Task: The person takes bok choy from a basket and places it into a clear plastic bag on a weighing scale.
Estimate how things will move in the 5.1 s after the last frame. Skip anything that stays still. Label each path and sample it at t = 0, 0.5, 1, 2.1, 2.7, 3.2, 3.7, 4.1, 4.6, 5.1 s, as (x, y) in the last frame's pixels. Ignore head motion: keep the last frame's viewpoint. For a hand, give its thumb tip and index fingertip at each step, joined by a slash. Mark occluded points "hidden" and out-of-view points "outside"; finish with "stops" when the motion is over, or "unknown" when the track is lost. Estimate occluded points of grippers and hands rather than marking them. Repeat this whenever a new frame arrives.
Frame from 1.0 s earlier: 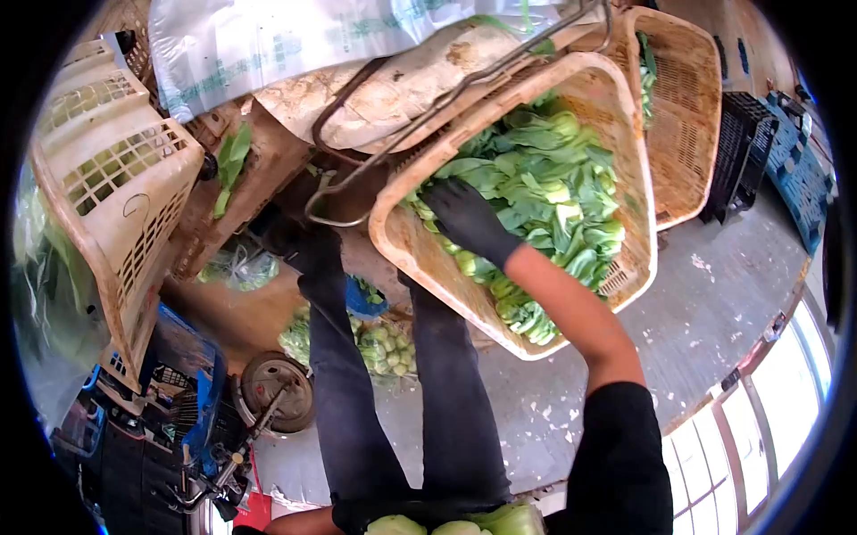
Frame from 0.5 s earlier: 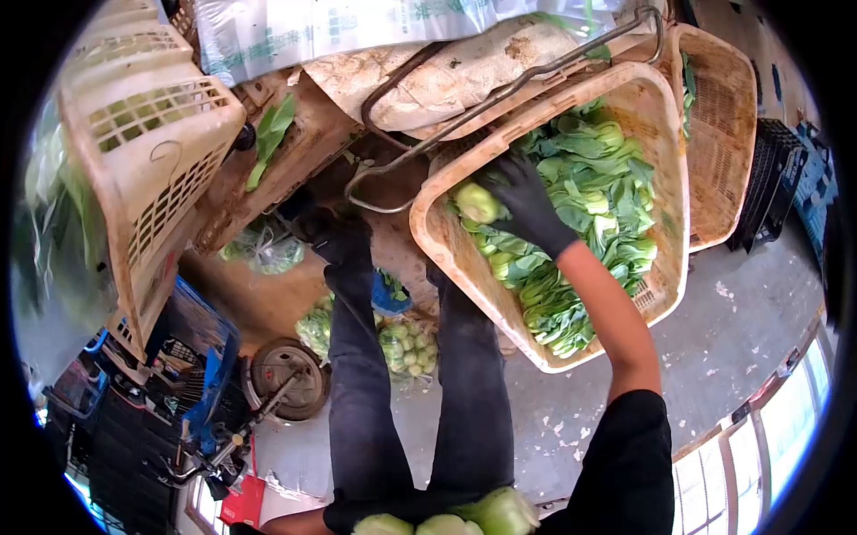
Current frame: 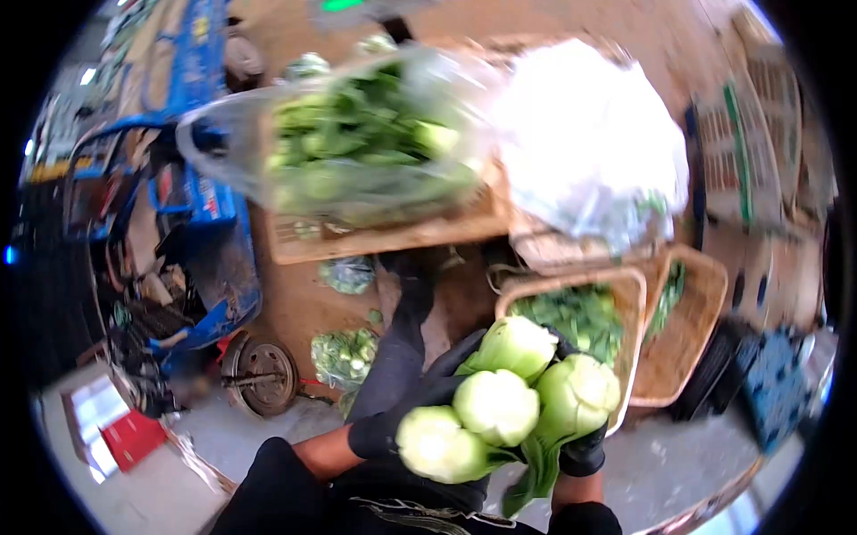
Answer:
bunch of bok choy: (502, 415) (254, 144) (250, 127) (269, 130) hidden hidden hidden hidden hidden hidden
clear plastic bag of bok choy: (355, 136) (355, 136) (345, 138) (324, 127) (363, 133) stops
bunch of bok choy: hidden hidden hidden hidden hidden (606, 301) (597, 309) (601, 341) (563, 350) (590, 373)
head of bok choy: hidden hidden hidden hidden hidden hidden hidden hidden (609, 315) (599, 379)
left hand: (495, 375)/(521, 337) (245, 162)/(259, 155) (271, 170)/(263, 157) (168, 139)/(186, 113) outside/(698, 440) (585, 360)/(595, 343) (586, 342)/(598, 321) (584, 351)/(604, 325) (558, 366)/(569, 337) (585, 376)/(600, 356)
right hand: (566, 366)/(550, 335) (229, 114)/(251, 112) (238, 163)/(227, 126) (273, 173)/(261, 129) (572, 386)/(584, 369) (607, 299)/(617, 296) (597, 319)/(605, 301) (594, 357)/(605, 335) (608, 313)/(620, 320) (596, 399)/(590, 362)

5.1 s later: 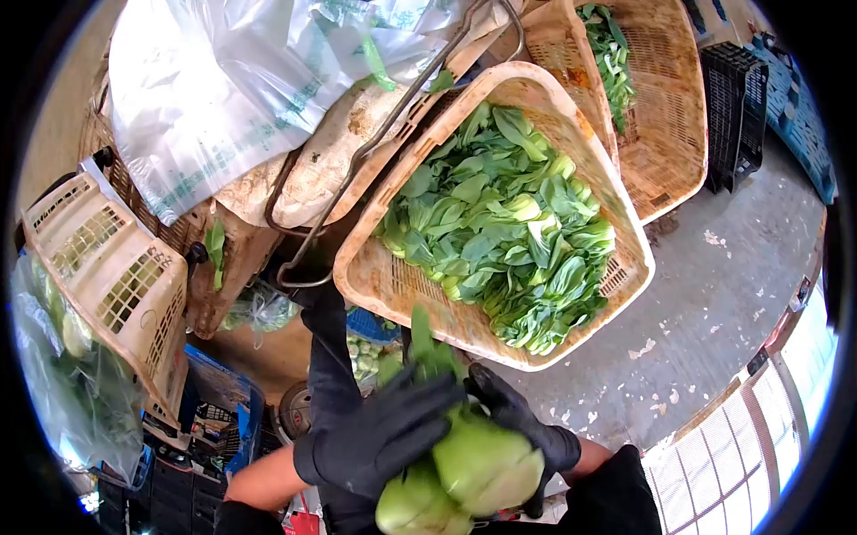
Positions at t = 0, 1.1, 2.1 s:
bunch of bok choy: (435, 475) (300, 514) hidden
left hand: (429, 480)/(456, 419) (296, 530)/(287, 430) unknown
right hand: (493, 491)/(460, 405) (511, 209)/(596, 160) unknown

